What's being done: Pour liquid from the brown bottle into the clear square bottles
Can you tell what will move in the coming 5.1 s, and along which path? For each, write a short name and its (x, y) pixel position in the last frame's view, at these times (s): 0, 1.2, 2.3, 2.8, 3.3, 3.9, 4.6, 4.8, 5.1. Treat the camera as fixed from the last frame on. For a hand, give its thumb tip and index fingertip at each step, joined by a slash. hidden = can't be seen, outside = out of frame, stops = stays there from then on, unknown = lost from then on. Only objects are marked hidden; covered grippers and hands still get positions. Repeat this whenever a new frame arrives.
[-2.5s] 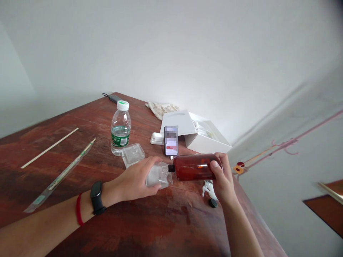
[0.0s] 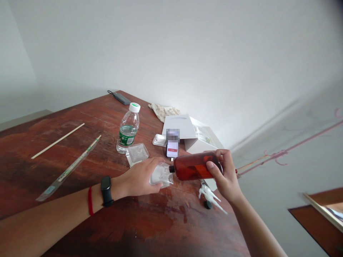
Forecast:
brown plastic bottle: (195, 166) (195, 165) (194, 165) (195, 168) (190, 170) (198, 166) (205, 162) (206, 162) (207, 162)
right hand: (206, 160)/(213, 160) (204, 161)/(214, 160) (205, 161)/(214, 160) (208, 162)/(213, 164) (203, 161)/(194, 163) (206, 164)/(198, 164) (214, 166)/(198, 160) stops

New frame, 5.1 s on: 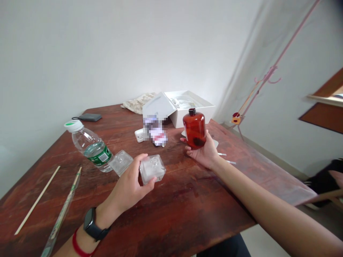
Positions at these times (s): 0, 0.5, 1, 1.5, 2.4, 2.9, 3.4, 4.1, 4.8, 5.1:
brown plastic bottle: (195, 129) (195, 130) (193, 131) (191, 132) (183, 130) (182, 136) (181, 139) (182, 138) (189, 138) (189, 138)
right hand: (205, 129)/(187, 132) (206, 129)/(187, 132) (204, 128)/(185, 133) (202, 129)/(185, 133) (192, 137)/(182, 134) (185, 148)/(178, 137) (182, 153)/(176, 138) (182, 150)/(178, 135) (201, 126)/(182, 132) (197, 128)/(183, 132)

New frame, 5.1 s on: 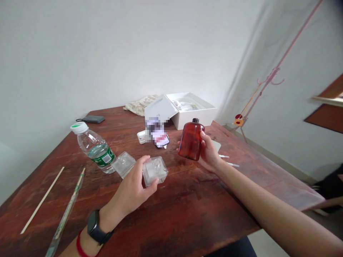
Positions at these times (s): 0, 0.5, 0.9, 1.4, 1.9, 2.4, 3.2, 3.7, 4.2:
brown plastic bottle: (191, 140) (188, 143) (187, 144) (183, 148) (180, 150) (179, 154) stops
right hand: (199, 130)/(185, 134) (194, 134)/(183, 136) (192, 136)/(181, 139) (182, 149)/(181, 136) (182, 152)/(181, 137) (181, 158)/(178, 142) (189, 155)/(179, 136) (202, 130)/(203, 146) (196, 134)/(197, 145)

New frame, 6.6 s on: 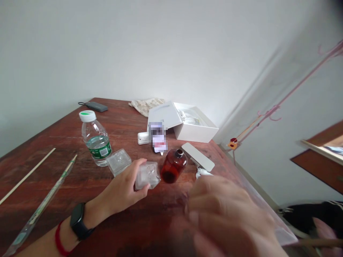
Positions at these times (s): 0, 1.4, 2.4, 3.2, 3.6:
clear square bottle: (147, 175) (138, 173) (188, 156) (196, 132) (194, 139)
left hand: (146, 183)/(147, 161) (143, 182)/(129, 154) (144, 187)/(142, 156) (156, 200)/(162, 174) (159, 216)/(165, 179)
right hand: (190, 223)/(192, 216) (138, 208)/(160, 158) (190, 174)/(187, 146) (202, 142)/(198, 142) (200, 142)/(190, 141)

